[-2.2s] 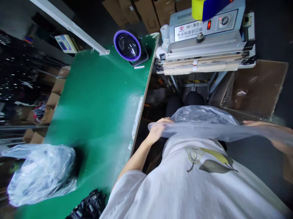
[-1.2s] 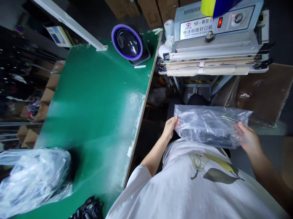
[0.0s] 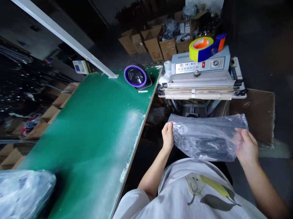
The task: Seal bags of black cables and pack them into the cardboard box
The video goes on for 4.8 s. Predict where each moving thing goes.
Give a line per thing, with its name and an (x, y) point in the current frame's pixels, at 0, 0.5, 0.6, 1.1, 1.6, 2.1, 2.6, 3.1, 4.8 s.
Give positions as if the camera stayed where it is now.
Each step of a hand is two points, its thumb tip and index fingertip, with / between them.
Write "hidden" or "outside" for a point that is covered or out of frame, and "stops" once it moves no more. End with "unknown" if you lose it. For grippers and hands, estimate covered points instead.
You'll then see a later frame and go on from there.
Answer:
clear labeled bag of black cables: (206, 138) (198, 116) (197, 115) (196, 117) (193, 119) (195, 118) (194, 117) (194, 118) (193, 130)
left hand: (171, 122)/(173, 127) (167, 98)/(168, 99) (168, 97)/(169, 99) (170, 95)/(170, 99) (168, 96)/(169, 100) (168, 96)/(169, 100) (168, 97)/(169, 99) (168, 97)/(169, 99) (194, 134)/(193, 124)
right hand: (241, 129)/(236, 129) (230, 101)/(227, 102) (228, 100)/(225, 101) (227, 98)/(225, 100) (224, 97)/(222, 99) (222, 99)/(222, 100) (222, 99)/(221, 100) (223, 99)/(222, 100) (187, 127)/(188, 121)

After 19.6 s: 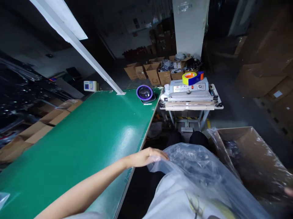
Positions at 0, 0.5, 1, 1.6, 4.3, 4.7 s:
clear bag of bundled black cables: (201, 173) (192, 164) (206, 158) (207, 148) (196, 147) (194, 143)
left hand: (161, 157)/(171, 160) (162, 168)/(167, 142) (177, 144)/(178, 144) (175, 135)/(176, 138) (169, 142)/(170, 145) (167, 137)/(169, 144)

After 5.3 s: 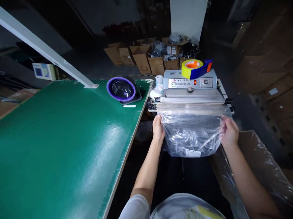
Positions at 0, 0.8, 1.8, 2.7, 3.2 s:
clear bag of bundled black cables: (192, 134) (190, 130) (205, 190) (205, 203) (195, 205)
left hand: (160, 115)/(161, 118) (160, 108)/(164, 113) (147, 175)/(151, 170) outside outside/(151, 190)
right hand: (226, 118)/(222, 117) (221, 116)/(221, 113) (262, 208)/(261, 201) unknown

